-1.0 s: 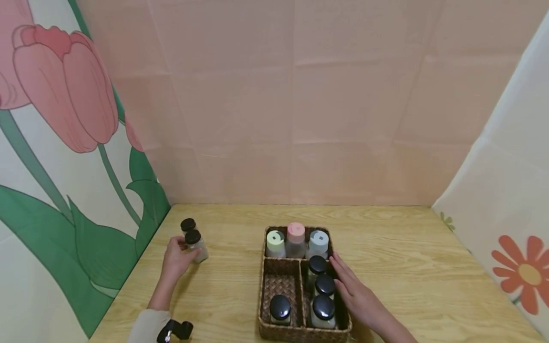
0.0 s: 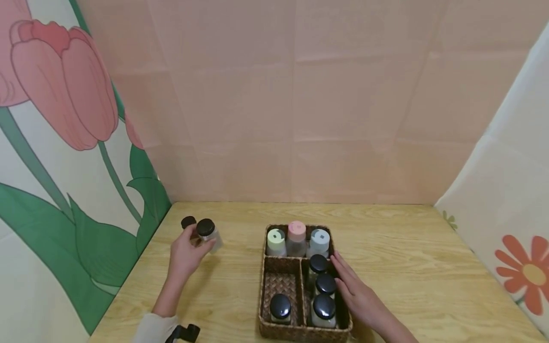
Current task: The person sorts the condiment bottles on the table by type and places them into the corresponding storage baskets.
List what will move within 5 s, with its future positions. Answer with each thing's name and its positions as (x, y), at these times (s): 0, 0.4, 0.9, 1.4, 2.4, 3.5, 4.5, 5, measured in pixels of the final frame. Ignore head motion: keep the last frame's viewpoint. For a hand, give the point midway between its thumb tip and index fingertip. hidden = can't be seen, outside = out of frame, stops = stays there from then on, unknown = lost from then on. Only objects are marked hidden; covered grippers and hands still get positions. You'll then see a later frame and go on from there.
black-capped clear spice bottle with pale contents: (209, 234) (217, 235) (236, 240) (247, 241) (274, 256) (279, 273) (283, 281) (284, 284)
left hand: (223, 233) (232, 235) (251, 238) (264, 239) (290, 254) (296, 272) (296, 280) (297, 283)

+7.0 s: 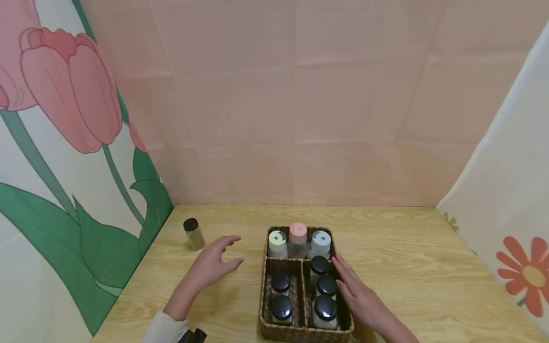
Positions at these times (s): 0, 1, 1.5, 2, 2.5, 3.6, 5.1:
black-capped clear spice bottle with brownish contents: (194, 233) (194, 233) (194, 233) (194, 233) (194, 233) (194, 234) (205, 230)
left hand: (257, 248) (223, 238) (213, 236) (207, 234) (202, 230) (207, 228) (220, 225)

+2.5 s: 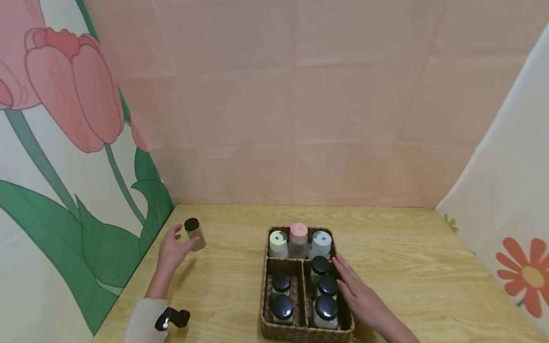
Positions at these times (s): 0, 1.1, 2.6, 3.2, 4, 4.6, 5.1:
black-capped clear spice bottle with brownish contents: (195, 233) (195, 233) (206, 230) (220, 232) (245, 238) (267, 244) (276, 247)
left hand: (203, 230) (207, 228) (221, 225) (235, 227) (261, 233) (284, 239) (293, 242)

